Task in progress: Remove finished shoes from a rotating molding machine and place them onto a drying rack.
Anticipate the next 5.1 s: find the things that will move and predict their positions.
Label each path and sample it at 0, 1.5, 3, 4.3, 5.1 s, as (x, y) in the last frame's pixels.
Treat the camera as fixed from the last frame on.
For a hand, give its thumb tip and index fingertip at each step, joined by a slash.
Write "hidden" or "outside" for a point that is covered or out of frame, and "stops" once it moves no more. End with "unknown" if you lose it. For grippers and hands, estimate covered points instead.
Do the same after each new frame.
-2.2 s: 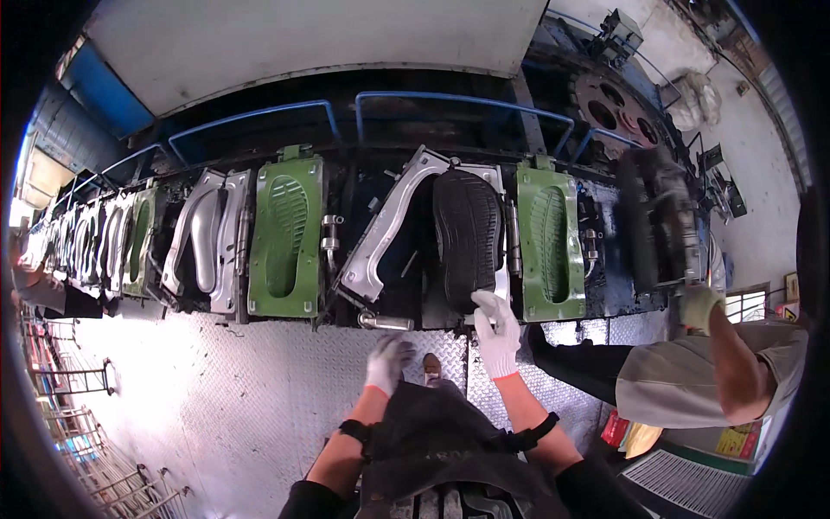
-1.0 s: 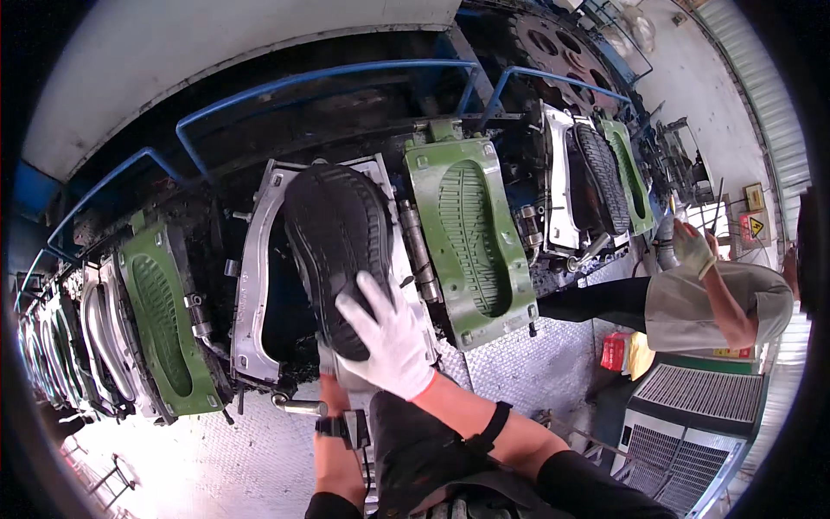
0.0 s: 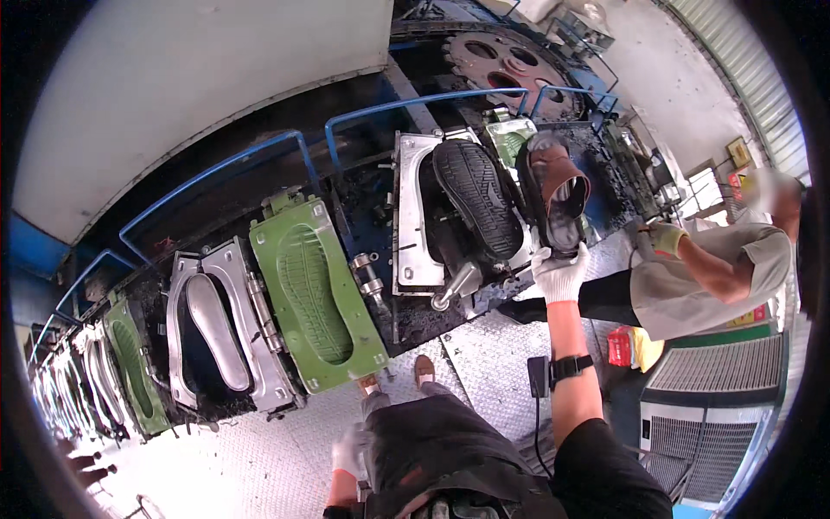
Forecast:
brown sandal with black sole: (555, 195) (556, 199) outside hidden hidden
brown sandal with black sole: (477, 197) (575, 153) outside hidden hidden
brown sandal with black sole: hidden hidden hidden (642, 192) (612, 177)
silver metal shoe last: hidden (433, 262) hidden (436, 220) (436, 220)
left hand: (351, 424)/(361, 424) (433, 301)/(433, 293) outside (582, 304)/(578, 296) (580, 224)/(572, 214)
right hand: (581, 242)/(559, 227) (608, 188)/(592, 175) (550, 419)/(518, 431) (634, 283)/(625, 274) (604, 227)/(608, 198)

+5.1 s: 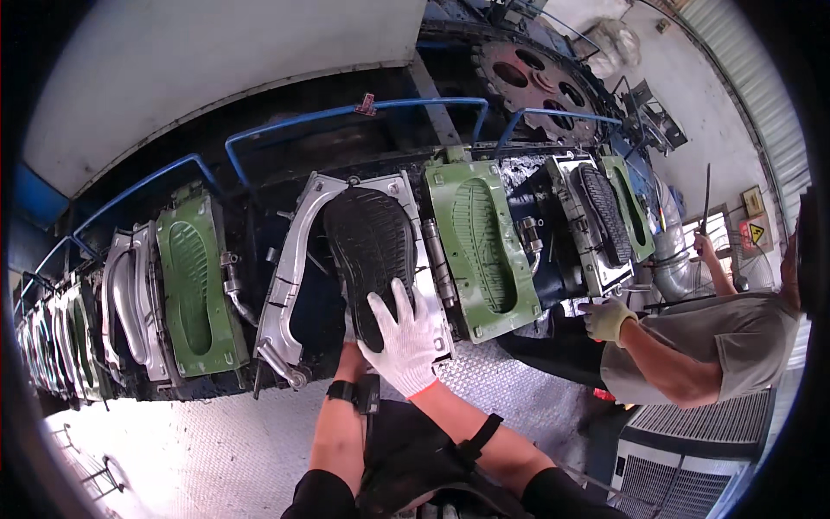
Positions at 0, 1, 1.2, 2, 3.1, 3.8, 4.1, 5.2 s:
brown sandal with black sole: (370, 259) (521, 278) (618, 243) (623, 223) (623, 223) (619, 217) (621, 215) (717, 451)
brown sandal with black sole: (603, 214) (603, 214) (603, 214) (603, 214) (626, 172) (641, 237) (634, 247) (700, 473)
silver metal shoe last: hidden hidden hidden hidden (558, 263) (526, 222) stops
left hand: (370, 315)/(369, 295) (323, 318)/(327, 304) (358, 366)/(352, 370) (532, 250)/(515, 244) (556, 300)/(538, 284) (639, 246)/(622, 232) (631, 239)/(620, 240) (713, 459)/(715, 458)
right hand: (369, 342)/(374, 295) (567, 357)/(534, 325) (643, 316)/(626, 287) (635, 283)/(625, 281) (636, 213)/(635, 197) (635, 277)/(629, 269) (634, 292)/(616, 283) (600, 486)/(603, 489)

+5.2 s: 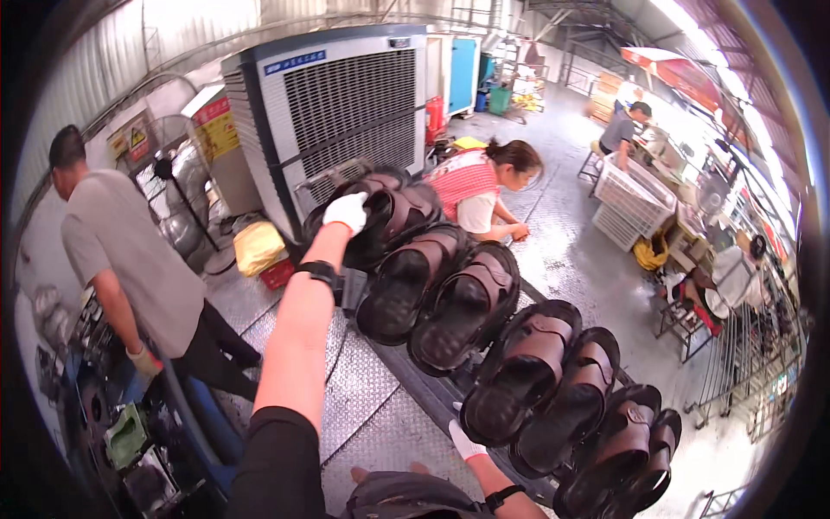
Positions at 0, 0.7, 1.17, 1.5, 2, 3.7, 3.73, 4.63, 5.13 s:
brown sandal with black sole: (353, 201) (436, 151) stops
brown sandal with black sole: (396, 221) (467, 170) stops
brown sandal with black sole: (153, 501) (153, 501) (153, 501) (153, 501) (153, 501) (121, 433) (117, 424) (111, 333) (111, 333)
brown sandal with black sole: hidden hidden hidden hidden hidden (98, 381) (98, 381) (97, 360) (83, 347)
silver metal shoe last: hidden hidden hidden hidden hidden (139, 495) (137, 494) (128, 470) (128, 470)
left hand: (368, 207)/(365, 195) (254, 462)/(248, 456) (243, 484)/(246, 488) (247, 482)/(250, 484) outside outside outside (155, 391)/(157, 394) (166, 396)/(168, 396)
right hand: (454, 422)/(457, 406) (363, 395)/(357, 383) (216, 458)/(209, 450) (207, 489)/(215, 478) (189, 494)/(190, 494) (124, 407)/(130, 419) (122, 397)/(127, 410) (131, 358)/(125, 359) (124, 374)/(109, 369)

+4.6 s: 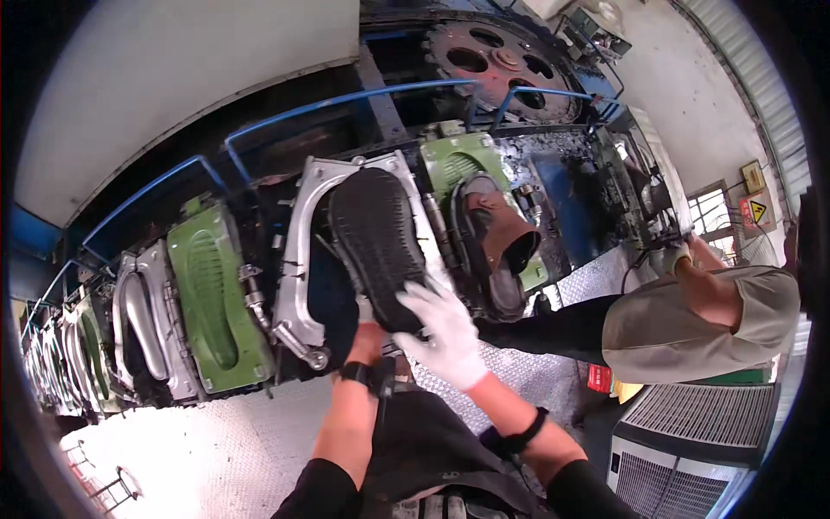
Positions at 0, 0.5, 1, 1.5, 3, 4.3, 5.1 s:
brown sandal with black sole: (494, 244) (494, 244) (494, 244) (487, 228) (654, 496) hidden hidden
brown sandal with black sole: (376, 247) (395, 211) (609, 173) (578, 234) (662, 517) hidden hidden
silver metal shoe last: hidden (376, 334) (369, 279) (364, 248) stops
left hand: (379, 294)/(382, 283) (366, 324)/(373, 313) (356, 314)/(364, 305) (486, 280)/(471, 261) (631, 507)/(635, 507) (561, 259)/(541, 241) (552, 245)/(544, 239)
right hand: (407, 338)/(414, 300) (374, 294)/(386, 241) (584, 271)/(572, 241) (522, 294)/(523, 272) (545, 513)/(541, 510) (613, 257)/(630, 226) (592, 266)/(604, 222)

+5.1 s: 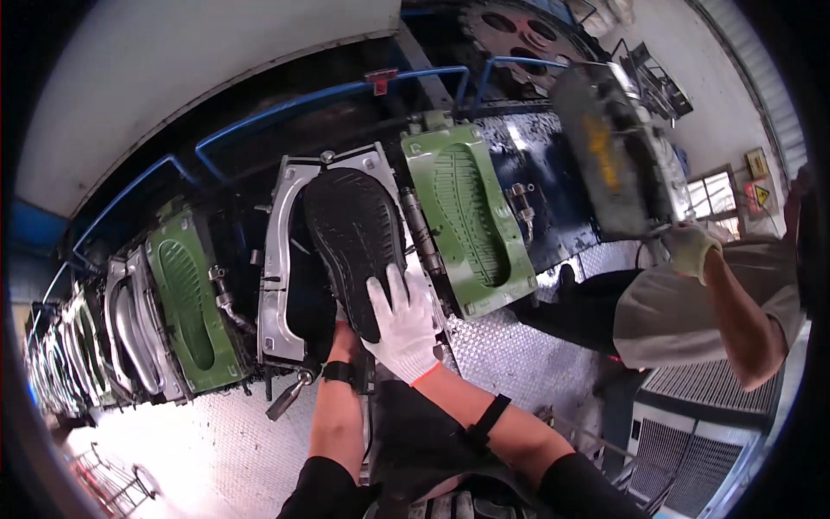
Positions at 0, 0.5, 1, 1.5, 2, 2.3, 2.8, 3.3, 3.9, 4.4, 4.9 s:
brown sandal with black sole: (354, 247) (363, 171) (539, 233) (643, 184) (644, 183) (644, 183) (644, 183) (644, 183) (629, 168) (682, 302) (659, 448)
brown sandal with black sole: hidden (598, 170) (598, 170) (598, 170) (598, 170) (597, 172) (659, 144) (679, 160) (679, 190) (711, 338) (654, 463)
silver metal shoe last: hidden (356, 300) (358, 252) (364, 251) (364, 251) (364, 251) (364, 251) (364, 251) hidden hidden hidden
silver metal shoe last: hidden hidden hidden hidden hidden hidden (552, 254) (576, 214) (607, 157) stops
left hand: (346, 298)/(355, 283) (343, 324)/(351, 310) (314, 292)/(326, 283) (521, 337)/(514, 334) (517, 196)/(508, 192) (540, 193)/(530, 180) (541, 253)/(537, 245) unknown
right hand: (366, 337)/(373, 281) (400, 236)/(401, 203) (580, 295)/(547, 272) (650, 221)/(634, 210) (638, 244)/(622, 239) (620, 236)/(621, 210) (595, 205)/(606, 168) (688, 200)/(673, 185) (642, 234)/(634, 228) (597, 342)/(595, 338) (586, 426)/(582, 426)

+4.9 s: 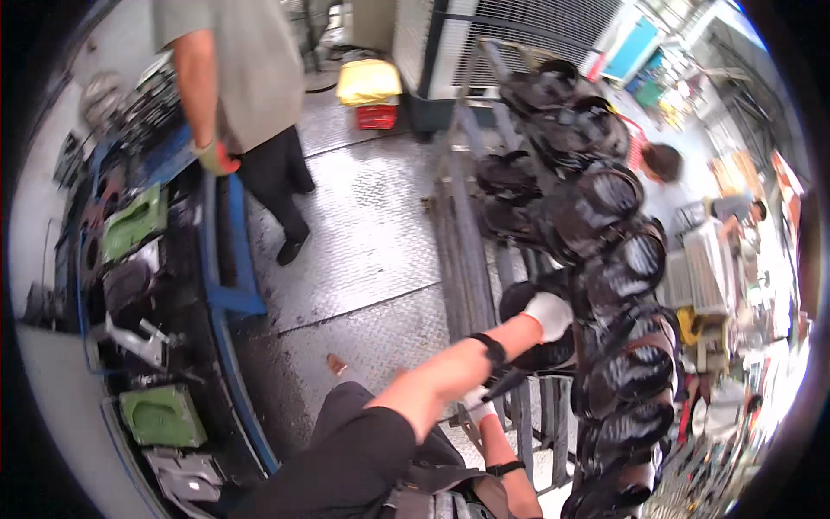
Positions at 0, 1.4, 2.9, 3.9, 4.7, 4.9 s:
brown sandal with black sole: (130, 285) (130, 285) (144, 302) (150, 149) (189, 109) (189, 109)
left hand: (558, 326)/(555, 323) (188, 317)/(189, 323) (191, 320)/(195, 316) (216, 355)/(215, 347) (188, 192)/(192, 198) (177, 196)/(177, 205)
right hand: (454, 377)/(458, 368) (164, 293)/(143, 273) (172, 308)/(145, 299) (181, 119)/(175, 140) (214, 117)/(215, 132) (207, 118)/(207, 133)

